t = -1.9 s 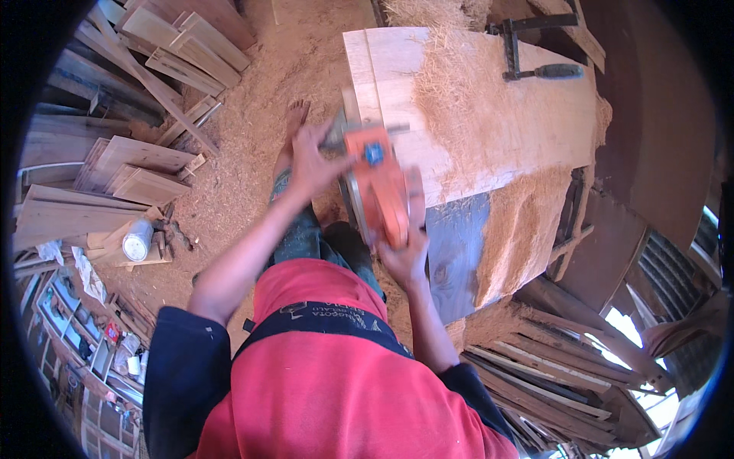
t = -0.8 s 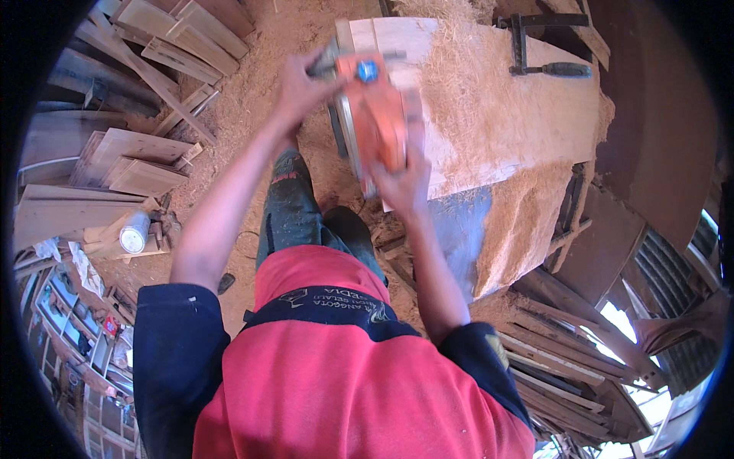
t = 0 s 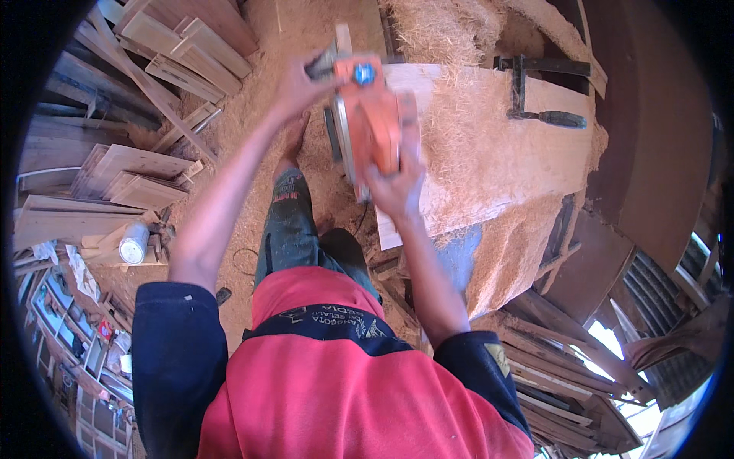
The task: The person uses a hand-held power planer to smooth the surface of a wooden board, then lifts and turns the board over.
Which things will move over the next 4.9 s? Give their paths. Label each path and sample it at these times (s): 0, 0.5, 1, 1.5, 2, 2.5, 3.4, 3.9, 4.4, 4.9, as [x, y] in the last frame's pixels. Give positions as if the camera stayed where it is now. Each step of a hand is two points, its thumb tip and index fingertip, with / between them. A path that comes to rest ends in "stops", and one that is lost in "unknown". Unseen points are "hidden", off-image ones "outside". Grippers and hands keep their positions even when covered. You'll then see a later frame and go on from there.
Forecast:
orange power planer: [369, 115] [380, 184] [383, 232] [361, 71] [388, 271] [370, 117] [386, 257] [362, 75] [385, 223] [378, 182]
left hand: [347, 82]/[329, 52] [356, 154]/[336, 117] [361, 207]/[338, 165] [340, 30]/[335, 20] [371, 253]/[349, 213] [345, 86]/[331, 57] [368, 237]/[346, 195] [336, 44]/[324, 23] [360, 194]/[340, 155] [354, 153]/[331, 113]
right hand: [369, 162]/[381, 149] [379, 228]/[388, 219] [381, 276]/[391, 259] [359, 101]/[376, 85] [388, 305]/[395, 298] [373, 165]/[383, 152] [388, 296]/[393, 288] [363, 117]/[377, 103] [382, 266]/[391, 256] [378, 232]/[387, 220]

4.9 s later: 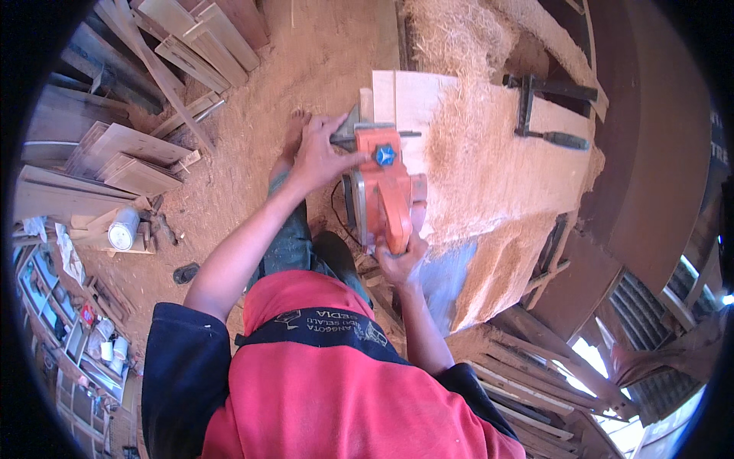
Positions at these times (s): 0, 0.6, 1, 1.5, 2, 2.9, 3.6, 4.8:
orange power planer: [384, 189] [388, 117] [386, 235] [381, 71] [384, 234] [384, 68] [384, 221] [435, 304]
left hand: [363, 158]/[343, 115] [369, 86]/[355, 53] [372, 211]/[350, 164] [365, 45]/[352, 25] [369, 203]/[350, 156] [360, 41]/[343, 16] [367, 199]/[346, 153] [347, 208]/[354, 177]
right hand: [380, 238]/[389, 227] [383, 167]/[399, 155] [386, 280]/[391, 272] [382, 120]/[394, 109] [381, 274]/[391, 264] [378, 114]/[390, 101] [379, 271]/[388, 259] [409, 330]/[417, 305]

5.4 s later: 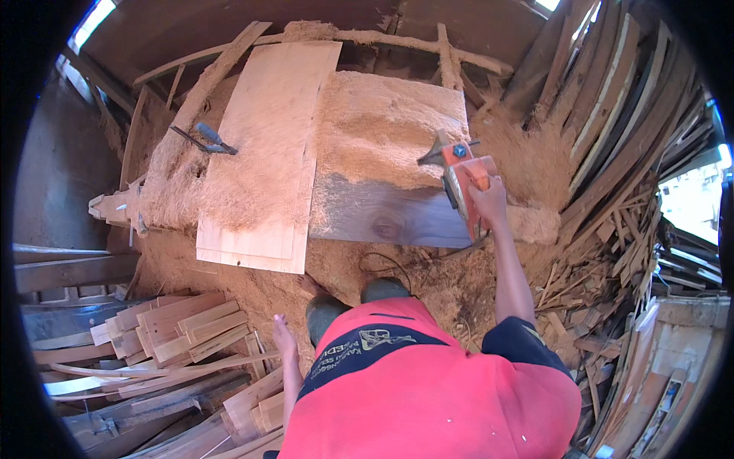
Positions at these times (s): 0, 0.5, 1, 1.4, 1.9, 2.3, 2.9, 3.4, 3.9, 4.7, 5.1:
orange power planer: [467, 180] [501, 233] [576, 228] [487, 113] [435, 96] [437, 94] [441, 95] [448, 95] stops
metal F-clamp: [210, 146] [210, 146] [210, 146] [210, 146] [210, 146] [210, 146] [210, 146] [210, 146] [205, 146] [191, 139] [194, 145]
left hand: [275, 317]/[282, 315] [287, 318]/[292, 323] [279, 300]/[284, 306] [302, 305]/[307, 310] [319, 335]/[325, 343] [314, 307]/[317, 311] [290, 323]/[295, 331] [215, 317]/[224, 324] [206, 260]/[210, 258] [189, 248]/[182, 246] [196, 149]/[195, 145]
right hand: [471, 186]/[477, 182] [510, 234]/[512, 239] [573, 232]/[584, 228] [493, 118]/[500, 115] [446, 101]/[447, 95] [449, 99]/[450, 87] [444, 95]/[455, 81] [331, 115]/[343, 108] [198, 135]/[211, 135] [186, 146]/[199, 149] [184, 139]/[193, 139]

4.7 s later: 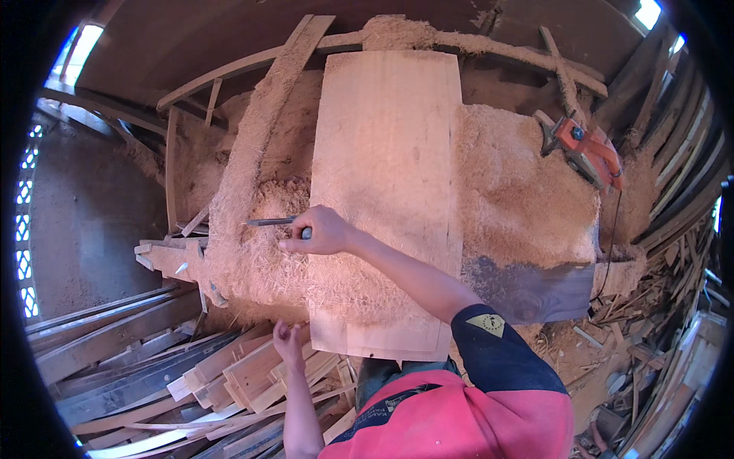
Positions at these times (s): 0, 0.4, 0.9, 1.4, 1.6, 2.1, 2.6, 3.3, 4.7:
wide pale wooden board: [387, 195] [387, 195] [387, 195] [387, 195] [387, 195] [396, 204] [405, 220] [425, 270] [459, 287]
metal F-clamp: [284, 223] [282, 222] [304, 232] [274, 225] [232, 226] [230, 258] [225, 277] stops
left hand: [296, 327]/[283, 321] [289, 225]/[283, 213] [311, 213]/[310, 219] [260, 209]/[260, 211] [220, 209]/[220, 211] [212, 261]/[218, 262] [300, 278]/[305, 274] [399, 338]/[395, 345] [389, 302]/[387, 289]
right hand: [287, 248]/[306, 243] [280, 237]/[292, 228] [316, 229]/[322, 210] [337, 269]/[348, 246] [407, 329]/[414, 328] [420, 336]/[409, 328] [452, 339]/[439, 337] [511, 370]/[495, 369] [561, 370]/[551, 360]

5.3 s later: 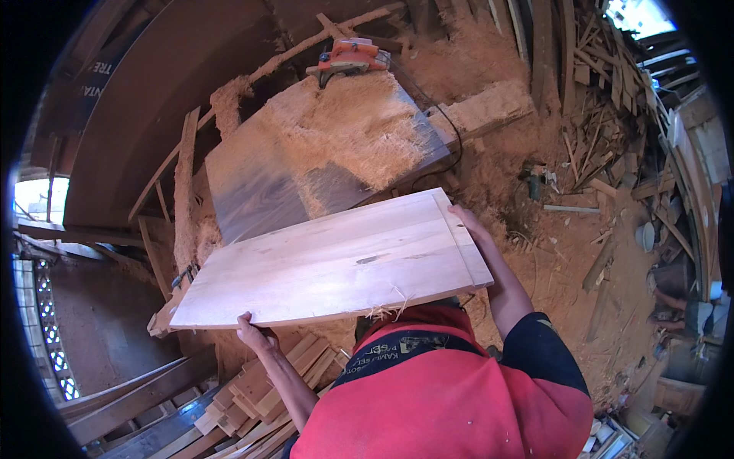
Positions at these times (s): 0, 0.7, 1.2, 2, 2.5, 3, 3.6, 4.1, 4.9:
wide pale wooden board: [335, 262] [356, 256] [363, 241] [346, 218] [325, 195] [323, 193] [326, 189] [334, 189] [318, 188]
left hand: [243, 314]/[247, 314] [278, 319]/[286, 308] [310, 311]/[325, 295] [322, 281]/[337, 269] [301, 245]/[317, 235] [279, 268]/[284, 266] [280, 265]/[283, 264] [271, 268]/[276, 266] [251, 307]/[260, 308]
right hand: [447, 207]/[439, 213] [461, 180]/[454, 187] [491, 247]/[472, 242] [452, 200]/[446, 202] [439, 176]/[434, 181] [439, 174]/[435, 177] [435, 177]/[432, 179] [426, 176]/[423, 179] [415, 235]/[421, 230]

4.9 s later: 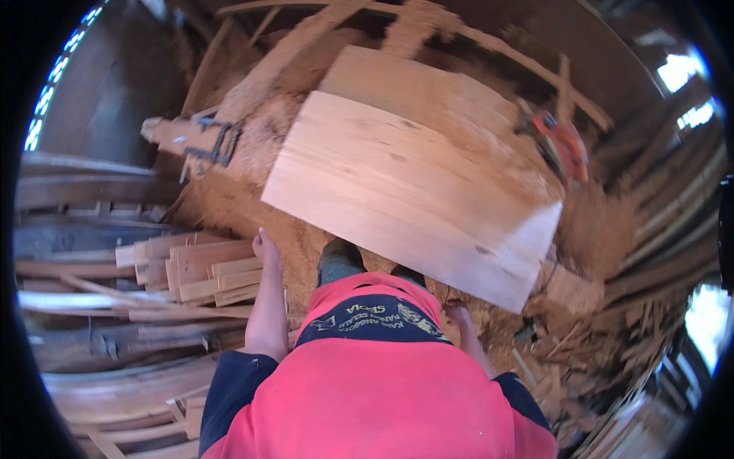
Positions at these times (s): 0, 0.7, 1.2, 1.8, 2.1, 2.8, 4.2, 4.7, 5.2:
metal F-clamp: [216, 142] [229, 156] [213, 136] [235, 142] [242, 126] [264, 112] [303, 116] stops
left hand: [261, 229]/[267, 233] [218, 162]/[215, 171] [208, 135]/[210, 142] [237, 141]/[233, 138] [247, 125]/[244, 122] [261, 104]/[257, 102] [306, 107]/[305, 107] [312, 108]/[311, 111] [310, 107]/[304, 108]
right hand: [439, 306]/[445, 303] [374, 277]/[382, 275] [269, 121]/[277, 132] [264, 165]/[271, 150] [269, 159]/[275, 147] [289, 108]/[308, 115] [314, 115]/[323, 106] [304, 109]/[323, 102] [299, 109]/[316, 103]

